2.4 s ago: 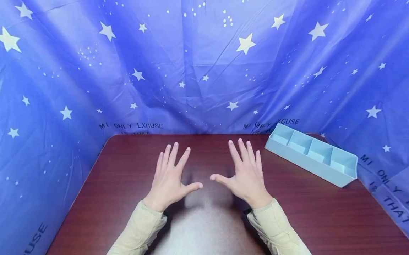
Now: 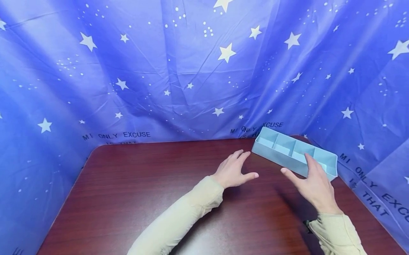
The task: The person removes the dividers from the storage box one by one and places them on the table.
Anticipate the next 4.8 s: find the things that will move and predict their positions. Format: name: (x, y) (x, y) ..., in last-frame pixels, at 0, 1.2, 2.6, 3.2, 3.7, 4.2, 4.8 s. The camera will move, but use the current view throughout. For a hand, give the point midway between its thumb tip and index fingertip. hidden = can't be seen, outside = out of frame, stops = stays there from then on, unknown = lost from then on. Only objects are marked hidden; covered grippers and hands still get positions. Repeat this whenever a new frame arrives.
light blue storage box: (295, 153) (295, 153) (294, 154) (292, 155) (292, 158) (289, 159) (290, 160)
left hand: (260, 163) (269, 148) (269, 143) (266, 143) (262, 148) (258, 146) (257, 147)
right hand: (303, 161) (331, 167) (333, 173) (337, 173) (336, 177) stops

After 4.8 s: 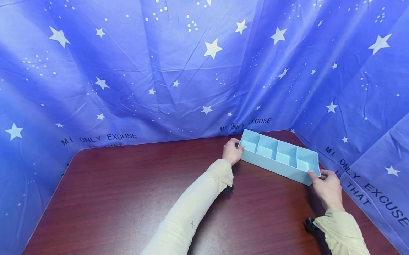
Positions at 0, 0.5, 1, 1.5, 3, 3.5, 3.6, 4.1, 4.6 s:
light blue storage box: (279, 157) (278, 156) (274, 157) (272, 158) (263, 158) (260, 159) (260, 158) (258, 159) (254, 159)
left hand: (247, 144) (246, 145) (242, 146) (239, 148) (231, 153) (229, 154) (228, 154) (225, 155) (222, 157)
right hand: (322, 172) (321, 171) (317, 170) (314, 170) (306, 169) (304, 168) (303, 168) (299, 167) (296, 167)

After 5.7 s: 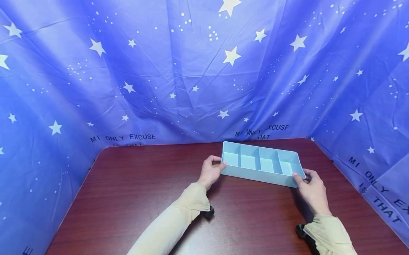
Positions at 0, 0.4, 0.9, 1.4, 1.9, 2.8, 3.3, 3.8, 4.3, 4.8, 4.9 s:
light blue storage box: (262, 164) (259, 164) (253, 163) (248, 163) (245, 163) (239, 163) (236, 163) (233, 162) (230, 163) (227, 163) (226, 163)
left hand: (229, 162) (226, 162) (220, 163) (216, 164) (213, 165) (207, 166) (204, 167) (202, 167) (199, 168) (195, 169) (194, 169)
right hand: (306, 172) (302, 171) (295, 169) (290, 168) (287, 167) (281, 166) (278, 165) (275, 164) (272, 164) (268, 164) (267, 164)

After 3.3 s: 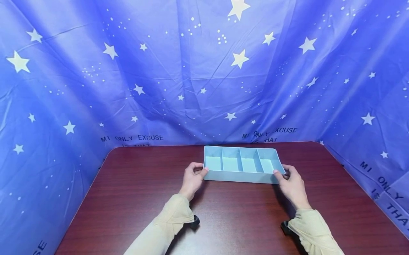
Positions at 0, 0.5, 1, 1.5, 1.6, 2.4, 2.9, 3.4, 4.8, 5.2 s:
light blue storage box: (243, 165) (240, 164) (237, 165) (233, 165) (233, 165) (228, 165) (227, 165) (225, 166) (213, 166) (212, 166)
left hand: (211, 168) (208, 168) (205, 169) (202, 170) (201, 170) (196, 171) (195, 172) (192, 171) (180, 173) (179, 173)
right hand: (286, 168) (282, 167) (279, 167) (275, 166) (274, 166) (269, 166) (268, 166) (266, 166) (254, 167) (253, 168)

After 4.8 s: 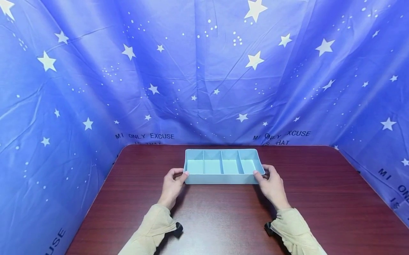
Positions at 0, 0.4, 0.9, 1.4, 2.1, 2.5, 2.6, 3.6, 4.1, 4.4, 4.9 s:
right hand: (265, 169) (265, 170) (264, 170) (262, 170) (261, 170) (262, 169) (263, 168) (248, 162) (245, 159) (244, 160) (242, 163)

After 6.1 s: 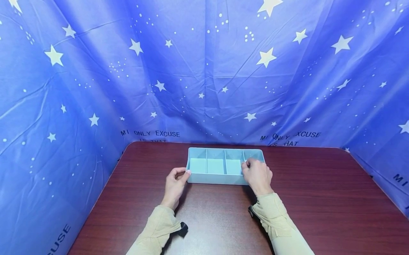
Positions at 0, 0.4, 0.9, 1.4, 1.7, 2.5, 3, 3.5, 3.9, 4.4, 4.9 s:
light blue plastic divider: (244, 161) (245, 161) (245, 161) (245, 160) (245, 160) (246, 160) (246, 158) (246, 157) (245, 156) (238, 156) (228, 161)
right hand: (250, 165) (251, 166) (251, 166) (251, 165) (251, 164) (251, 162) (253, 160) (255, 158) (256, 156) (248, 158) (238, 164)

